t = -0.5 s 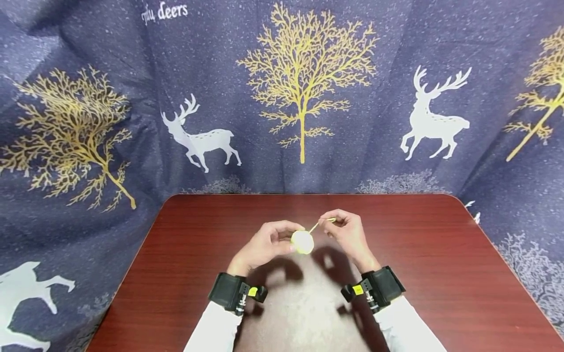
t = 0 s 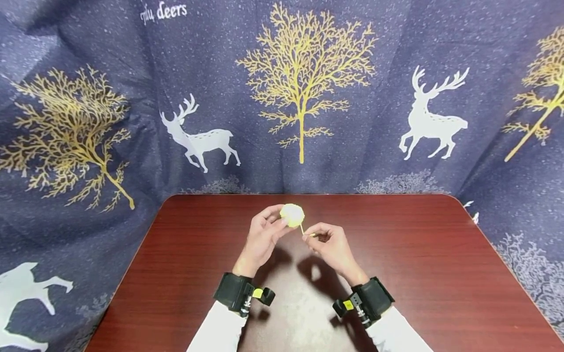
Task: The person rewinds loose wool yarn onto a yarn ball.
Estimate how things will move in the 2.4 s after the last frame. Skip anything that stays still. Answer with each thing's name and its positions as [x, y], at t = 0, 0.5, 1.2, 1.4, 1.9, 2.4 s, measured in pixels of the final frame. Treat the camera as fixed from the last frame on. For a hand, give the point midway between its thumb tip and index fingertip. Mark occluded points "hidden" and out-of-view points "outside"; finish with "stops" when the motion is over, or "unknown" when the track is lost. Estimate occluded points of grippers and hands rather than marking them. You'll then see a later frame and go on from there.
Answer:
small yellow yarn ball: [293, 215] [294, 223] [303, 240] [303, 240] [302, 245] [302, 237]
left hand: [287, 215] [294, 222] [303, 239] stops
right hand: [304, 238] [304, 239] [308, 233] [308, 232] [302, 251] [302, 245]

